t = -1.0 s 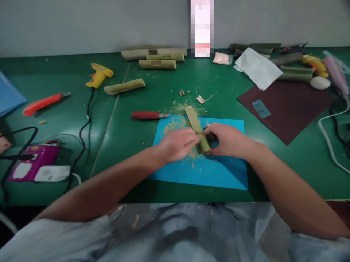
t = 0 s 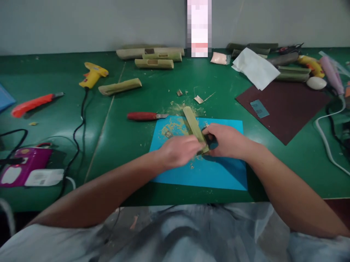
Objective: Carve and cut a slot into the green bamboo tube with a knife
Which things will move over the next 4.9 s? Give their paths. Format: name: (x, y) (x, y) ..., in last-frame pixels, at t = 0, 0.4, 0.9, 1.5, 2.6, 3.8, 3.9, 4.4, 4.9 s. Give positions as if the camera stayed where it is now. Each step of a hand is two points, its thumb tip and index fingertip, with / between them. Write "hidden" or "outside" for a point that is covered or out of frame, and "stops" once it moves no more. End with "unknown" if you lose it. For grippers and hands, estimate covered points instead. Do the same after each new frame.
small thin metal blade: (198, 132) (199, 136) (197, 132) (195, 130) (192, 127) (199, 135) (200, 135) (200, 134) (203, 146)

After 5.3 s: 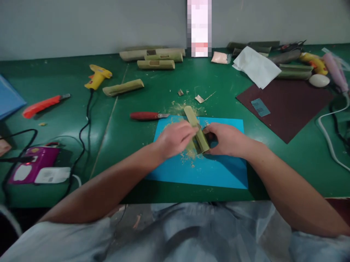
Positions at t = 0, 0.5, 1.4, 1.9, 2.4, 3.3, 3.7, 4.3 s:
small thin metal blade: (196, 128) (195, 124) (195, 130) (194, 124) (200, 144) (198, 133) (192, 125) (191, 125)
left hand: (196, 139)/(199, 138) (197, 142)/(199, 142) (194, 136)/(197, 135) (195, 139)/(198, 139) (196, 141)/(198, 141) (194, 140)/(199, 140) (189, 129)/(192, 128) (187, 128)/(191, 126)

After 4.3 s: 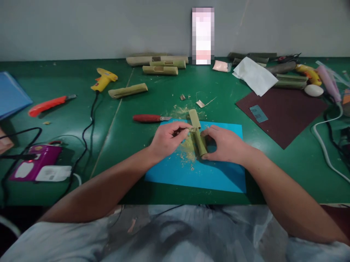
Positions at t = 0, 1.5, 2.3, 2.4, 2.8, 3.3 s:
green bamboo tube with slot: (197, 133) (211, 109) (199, 129) stops
small thin metal blade: (192, 128) (189, 127) (199, 134) stops
left hand: (189, 131)/(192, 129) (184, 129)/(188, 125) (192, 138)/(199, 136) (194, 139)/(200, 136) stops
right hand: (204, 157)/(203, 140) (213, 134)/(211, 124) (203, 151)/(201, 138) stops

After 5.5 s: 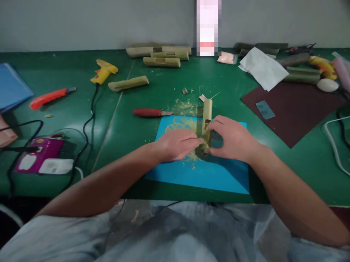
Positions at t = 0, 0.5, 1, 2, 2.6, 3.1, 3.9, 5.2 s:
green bamboo tube with slot: (207, 122) (205, 127) (202, 129) (202, 128) stops
small thin metal blade: (203, 142) (205, 137) (207, 149) (203, 134) (200, 129) (203, 136) (202, 130) (200, 133)
left hand: (196, 147)/(202, 143) (199, 142)/(206, 139) (201, 147)/(206, 145) (197, 140)/(203, 137) (195, 134)/(202, 131) (198, 139)/(204, 137) (198, 139)/(204, 137) (197, 136)/(201, 134)

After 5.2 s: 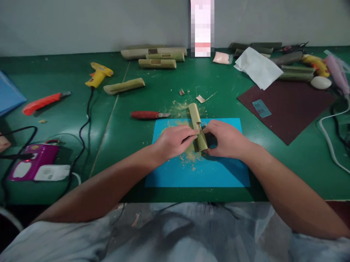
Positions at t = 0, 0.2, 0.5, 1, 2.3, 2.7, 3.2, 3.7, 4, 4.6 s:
small thin metal blade: (199, 133) (201, 140) (201, 141) (200, 134) (201, 138) (198, 136) (198, 133) (200, 134) (200, 138) (201, 132)
left hand: (196, 137)/(199, 134) (198, 140)/(201, 139) (197, 139)/(201, 139) (195, 137)/(201, 134) (197, 145)/(202, 145) (196, 141)/(200, 141) (196, 138)/(200, 138) (198, 143)/(201, 144) stops

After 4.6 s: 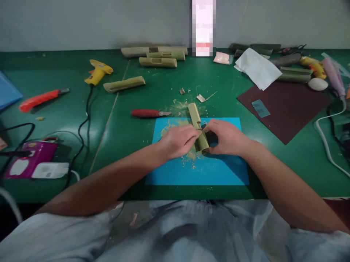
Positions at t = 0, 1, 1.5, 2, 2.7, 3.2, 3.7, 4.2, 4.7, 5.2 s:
small thin metal blade: (200, 132) (198, 132) (199, 135) (200, 134) (201, 133) (201, 137) (201, 139) (200, 136) (202, 144) (203, 148)

